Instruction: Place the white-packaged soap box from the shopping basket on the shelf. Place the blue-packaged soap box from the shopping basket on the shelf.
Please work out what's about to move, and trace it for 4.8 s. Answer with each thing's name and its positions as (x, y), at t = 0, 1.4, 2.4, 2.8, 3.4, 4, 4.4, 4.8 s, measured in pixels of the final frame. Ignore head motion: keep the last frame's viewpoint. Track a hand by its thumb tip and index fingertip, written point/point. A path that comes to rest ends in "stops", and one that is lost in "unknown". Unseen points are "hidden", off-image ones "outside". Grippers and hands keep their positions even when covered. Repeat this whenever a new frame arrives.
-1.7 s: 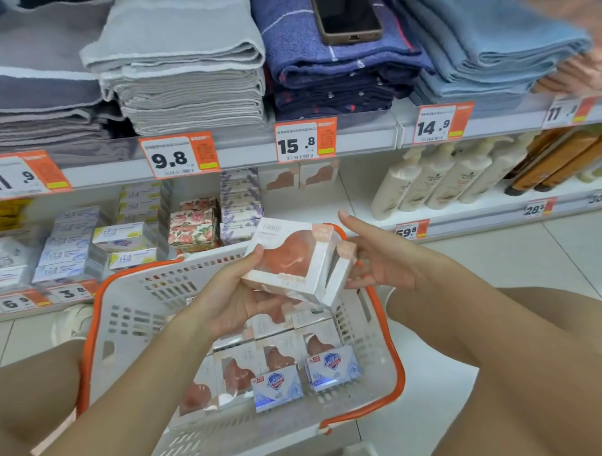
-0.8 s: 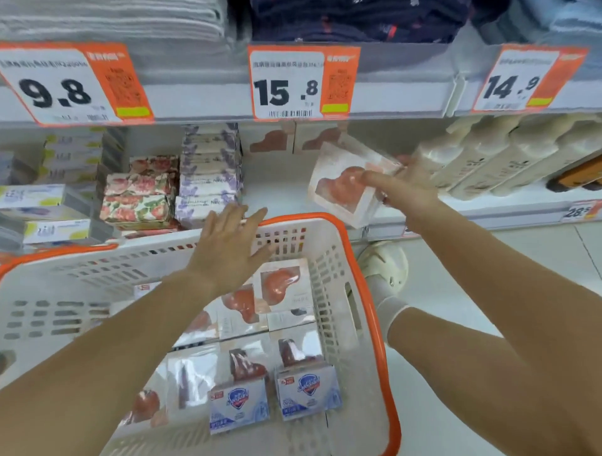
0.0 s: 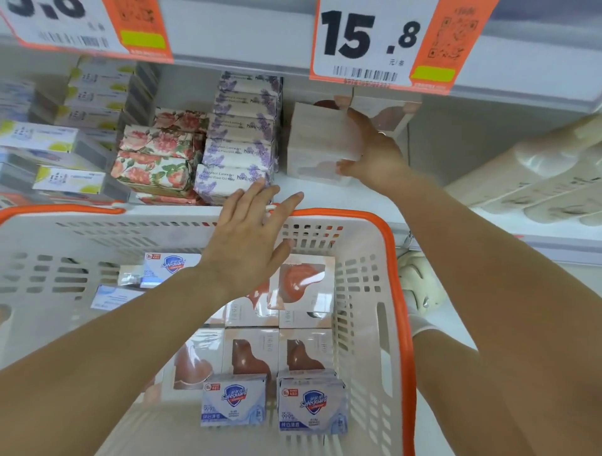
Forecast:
pair of white soap boxes: (325, 143) (304, 138) stops
blue Safeguard soap box: (117, 298) (117, 298) (156, 308) (208, 311) (234, 311) outside outside outside
blue Safeguard soap box: (170, 267) (170, 267) (170, 267) (172, 276) (203, 308) outside outside hidden
white soap box with pink window: (306, 284) (306, 284) (264, 284) stops
left hand: (290, 235)/(291, 193) (207, 315)/(206, 314) (151, 316)/(149, 299) (160, 276)/(154, 258) (198, 328)/(197, 301) outside unknown
right hand: (337, 165)/(352, 106) (288, 338)/(308, 322) (214, 290)/(236, 264) (209, 308)/(221, 293) (234, 282)/(243, 279) outside outside unknown

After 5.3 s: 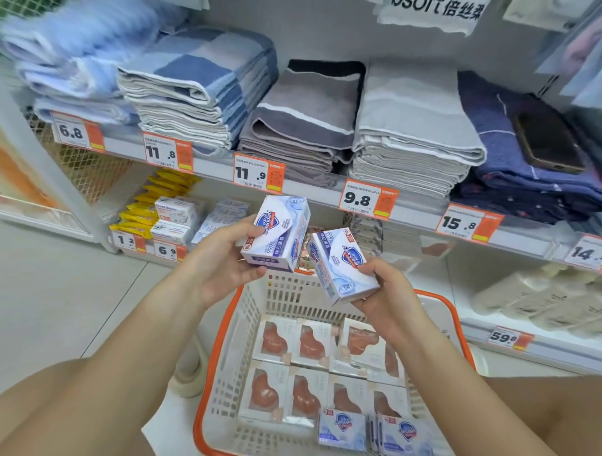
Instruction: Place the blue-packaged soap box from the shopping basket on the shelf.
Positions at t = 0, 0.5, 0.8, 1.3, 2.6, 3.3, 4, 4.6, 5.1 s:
blue Safeguard soap box: (342, 265) (344, 266) (340, 268) (336, 273) (220, 213) (212, 217) stops
blue Safeguard soap box: (277, 232) (284, 233) (278, 223) (295, 269) (213, 227) (206, 229) stops
left hand: (265, 234)/(274, 222) (269, 230)/(276, 223) (267, 214)/(268, 215) (298, 239)/(309, 251) (181, 238)/(183, 240) (191, 237)/(180, 219) unknown
right hand: (353, 270)/(343, 258) (353, 270)/(346, 249) (350, 260)/(351, 240) (328, 233)/(309, 249) (208, 232)/(214, 201) (209, 234)/(218, 203) (387, 409)/(389, 394) outside/(389, 407) (396, 439)/(393, 410)

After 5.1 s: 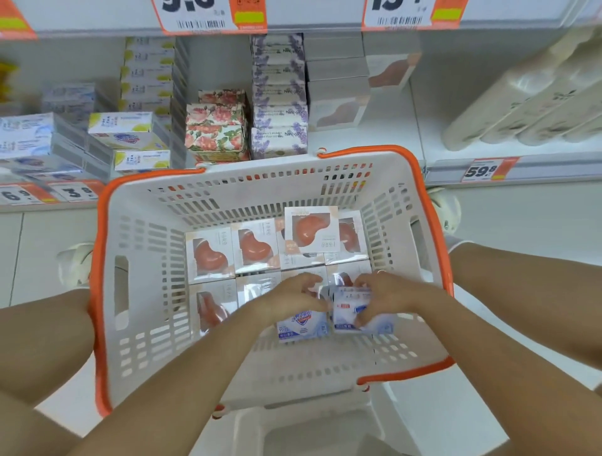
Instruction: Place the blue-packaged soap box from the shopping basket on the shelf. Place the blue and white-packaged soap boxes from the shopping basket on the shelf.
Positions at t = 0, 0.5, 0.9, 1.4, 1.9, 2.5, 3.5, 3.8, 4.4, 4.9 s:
blue Safeguard soap box: (303, 322) (293, 234) (192, 236) outside outside (33, 95) (28, 103) stops
blue Safeguard soap box: (362, 310) (360, 225) (205, 234) outside outside (25, 73) (32, 84) stops
left hand: (332, 306)/(323, 280) (277, 233)/(288, 225) (158, 189)/(202, 208) outside outside (45, 169)/(20, 137) (49, 172)/(26, 138) (47, 162)/(28, 133) (262, 279)/(267, 271) (293, 316)/(284, 312)
right hand: (354, 324)/(352, 292) (364, 212)/(340, 211) (236, 172)/(233, 205) outside (10, 120)/outside (19, 87)/(42, 67) (24, 62)/(53, 56) (88, 136)/(78, 135) (325, 302)/(323, 281) (307, 324)/(310, 305)

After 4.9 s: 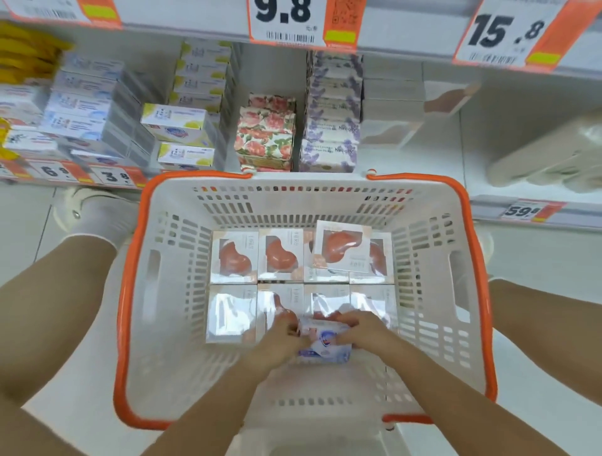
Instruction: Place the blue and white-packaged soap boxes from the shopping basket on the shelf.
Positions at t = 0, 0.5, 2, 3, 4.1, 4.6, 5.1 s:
blue Safeguard soap box: (325, 339) (349, 284) (254, 197) (144, 144) (139, 45) (92, 46) (95, 49)
white soap box with pink window: (342, 246) (342, 246) (175, 233) (53, 236) hidden hidden (98, 179)
left hand: (315, 334)/(305, 328) (304, 259)/(307, 268) (152, 229)/(142, 229) outside/(49, 175) unknown
right hand: (327, 344)/(331, 324) (348, 288)/(348, 278) (266, 222)/(265, 195) (158, 158)/(166, 135) (140, 43)/(155, 41) (105, 50)/(113, 43) (34, 63)/(43, 92)

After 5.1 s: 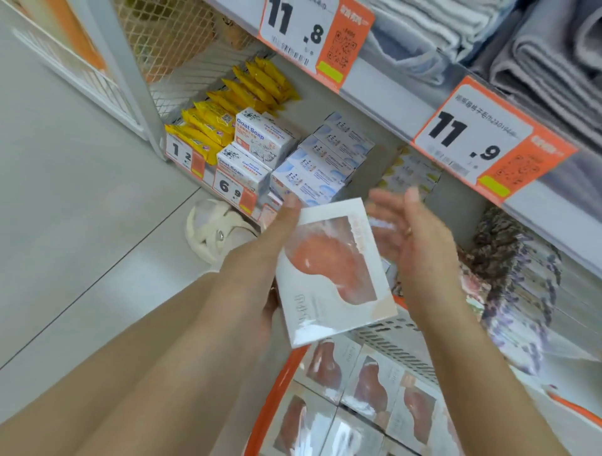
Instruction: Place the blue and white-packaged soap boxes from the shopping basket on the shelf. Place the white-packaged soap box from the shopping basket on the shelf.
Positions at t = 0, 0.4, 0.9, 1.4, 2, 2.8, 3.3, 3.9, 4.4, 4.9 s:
white soap box with pink window: (334, 272) (508, 379) outside outside (570, 366) stops
white soap box with pink window: (296, 423) (296, 423) (296, 423) (296, 423) (296, 423) (296, 423) (291, 425) (285, 414) (292, 419) (310, 422)
left hand: (325, 189)/(305, 204) (512, 336)/(477, 326) outside outside (497, 381)/(513, 328) (373, 408)/(370, 381) (306, 427)/(301, 433) (302, 430)/(276, 414) (310, 412)/(282, 405) (345, 443)/(311, 440)
right hand: (402, 184)/(366, 192) (515, 370)/(480, 340) outside outside (568, 375)/(584, 367) outside/(471, 453) outside outside outside outside

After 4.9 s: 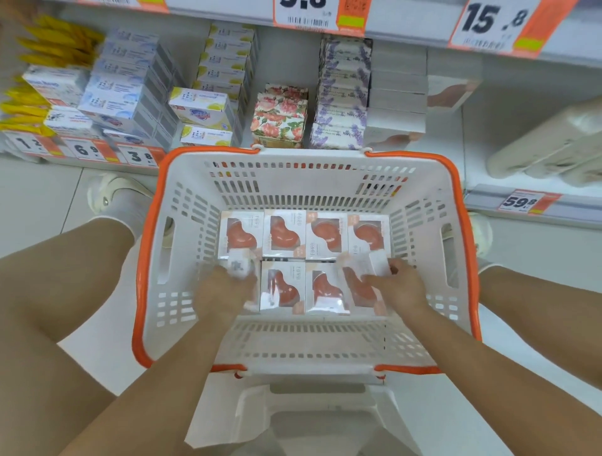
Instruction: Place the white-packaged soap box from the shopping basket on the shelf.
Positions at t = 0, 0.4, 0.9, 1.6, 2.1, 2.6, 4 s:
white soap box with pink window: (241, 277) (280, 211) (313, 199) (387, 230) (516, 144) (441, 132) (455, 116)
white soap box with pink window: (366, 282) (385, 231) (415, 246) (461, 239) (561, 107) (457, 103) (457, 87)
left hand: (254, 271)/(234, 283) (271, 224)/(274, 219) (313, 238)/(315, 206) (392, 213)/(412, 217) (396, 158)/(366, 117) (362, 181)/(351, 128) (302, 214)/(313, 185)
right hand: (362, 275)/(379, 268) (411, 213)/(392, 216) (437, 247)/(423, 228) (452, 197)/(423, 216) (506, 160)/(578, 97) (446, 141)/(470, 90) (415, 182)/(404, 165)

